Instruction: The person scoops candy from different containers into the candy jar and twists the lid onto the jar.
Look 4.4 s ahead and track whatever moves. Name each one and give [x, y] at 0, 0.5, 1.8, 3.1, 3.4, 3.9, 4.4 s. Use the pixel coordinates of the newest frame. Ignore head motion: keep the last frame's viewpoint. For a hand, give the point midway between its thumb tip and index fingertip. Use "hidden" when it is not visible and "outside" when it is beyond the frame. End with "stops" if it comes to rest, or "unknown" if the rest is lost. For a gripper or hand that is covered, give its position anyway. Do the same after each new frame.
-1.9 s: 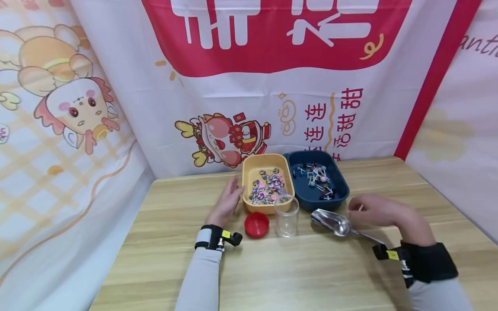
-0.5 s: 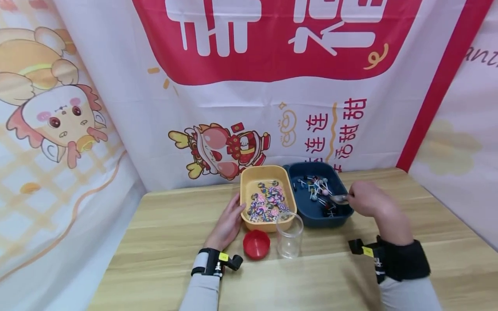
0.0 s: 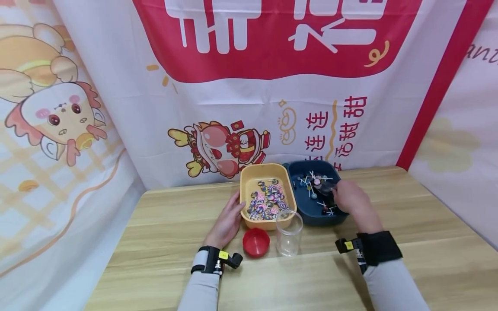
metal scoop: [328, 187] [319, 183] [308, 177] [328, 211] [329, 211] [336, 203] [345, 191]
pink lollipop: [317, 181] [311, 179] hidden [311, 214] [279, 228] [279, 247] [279, 247]
right hand: [331, 194] [322, 198] [317, 191] [343, 210] [345, 210] [351, 203] [352, 195]

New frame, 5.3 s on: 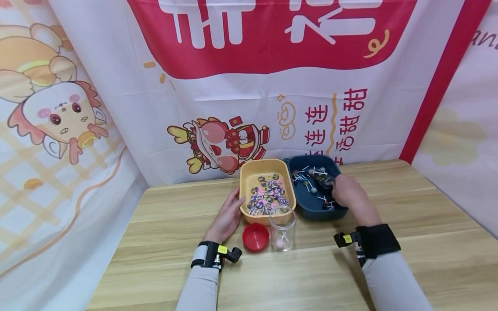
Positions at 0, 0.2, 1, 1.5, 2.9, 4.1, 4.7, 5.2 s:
metal scoop: [325, 181] [321, 180] [312, 176] [306, 169] [318, 204] [340, 196] [317, 196] [317, 187]
right hand: [331, 188] [327, 187] [318, 189] [314, 180] [333, 203] [349, 199] [324, 196] [323, 192]

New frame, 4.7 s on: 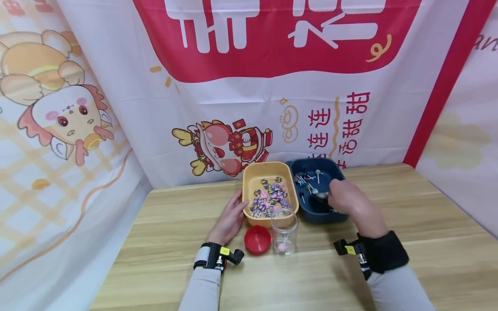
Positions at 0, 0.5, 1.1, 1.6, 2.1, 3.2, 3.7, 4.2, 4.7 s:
metal scoop: [321, 199] [321, 189] [324, 184] [317, 179] [311, 180] [323, 177] [322, 174] [321, 169] [311, 204]
right hand: [328, 198] [326, 195] [329, 193] [322, 193] [316, 194] [324, 194] [327, 192] [336, 187] [341, 213]

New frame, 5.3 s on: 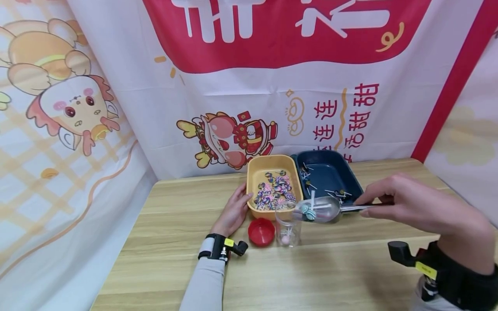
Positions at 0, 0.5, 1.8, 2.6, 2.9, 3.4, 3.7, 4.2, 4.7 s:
metal scoop: [321, 209] [327, 201] [351, 182] [325, 192] [327, 195] [315, 178] [313, 176] [314, 172] [315, 159]
right hand: [352, 213] [358, 203] [355, 174] [342, 183] [342, 196] [321, 191] [320, 192] [320, 193] [325, 183]

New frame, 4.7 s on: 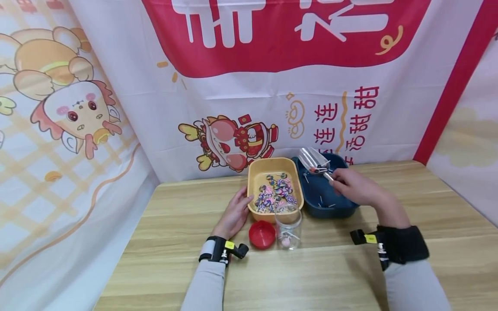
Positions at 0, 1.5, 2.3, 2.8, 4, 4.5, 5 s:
metal scoop: [315, 162] [322, 214] [348, 189] [340, 197] [315, 179] [313, 177] [320, 164]
right hand: [326, 185] [348, 208] [367, 189] [347, 191] [323, 189] [319, 191] [326, 184]

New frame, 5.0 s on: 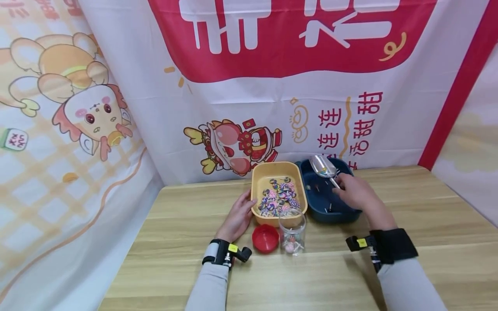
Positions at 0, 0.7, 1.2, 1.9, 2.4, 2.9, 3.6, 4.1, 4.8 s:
metal scoop: [324, 168] [328, 189] [328, 217] [328, 216] [359, 191] [339, 200] [341, 187] [329, 180] [328, 176]
right hand: [330, 188] [350, 205] [350, 216] [349, 214] [369, 194] [347, 193] [348, 191] [332, 196] [334, 199]

